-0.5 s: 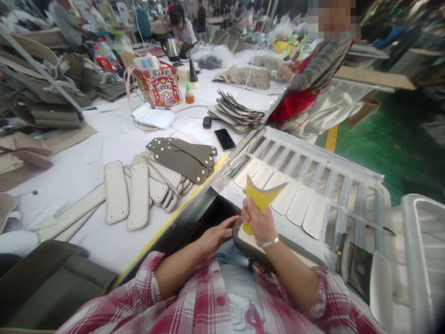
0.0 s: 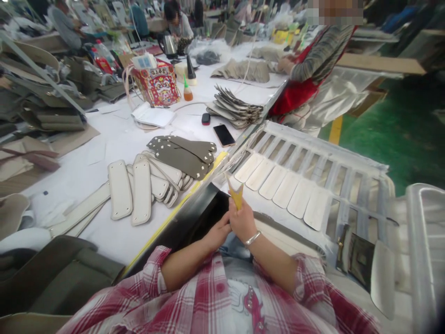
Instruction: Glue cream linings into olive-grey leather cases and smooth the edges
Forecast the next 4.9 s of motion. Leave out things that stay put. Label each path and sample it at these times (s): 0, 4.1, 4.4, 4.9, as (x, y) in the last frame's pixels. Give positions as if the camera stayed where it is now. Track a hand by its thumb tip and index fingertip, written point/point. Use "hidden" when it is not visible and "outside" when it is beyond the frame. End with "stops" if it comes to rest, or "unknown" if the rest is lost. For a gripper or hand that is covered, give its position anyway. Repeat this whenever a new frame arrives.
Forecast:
yellow plastic scraper: (237, 198) (319, 249) stops
long olive-grey leather panel with white tabs: (277, 242) (288, 247) (281, 242) (301, 250)
left hand: (236, 229)/(237, 211) (246, 219)/(237, 223) (251, 221)/(237, 226) (304, 268)/(312, 234)
right hand: (226, 203)/(227, 195) (321, 255)/(319, 262) (331, 264)/(341, 281) (336, 267)/(342, 283)

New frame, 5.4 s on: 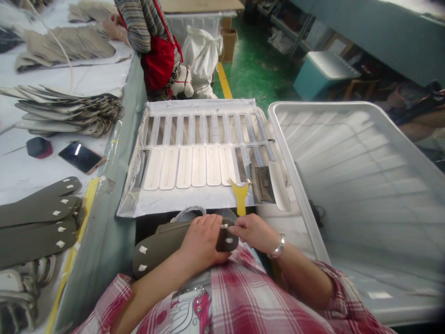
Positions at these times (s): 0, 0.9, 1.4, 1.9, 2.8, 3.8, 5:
long olive-grey leather panel with white tabs: (177, 245) (182, 244) (179, 246) (186, 252) (170, 241) (172, 240) (177, 246)
left hand: (227, 250)/(224, 221) (229, 248)/(225, 220) (232, 256)/(235, 239) (163, 263)/(163, 252) (125, 263)/(123, 271) (130, 268)/(128, 249) (129, 266)/(131, 244)
right hand: (230, 227)/(240, 237) (232, 227)/(242, 235) (230, 228)/(242, 230) (218, 232)/(222, 204) (145, 276)/(133, 242) (146, 276)/(130, 250) (140, 279)/(134, 246)

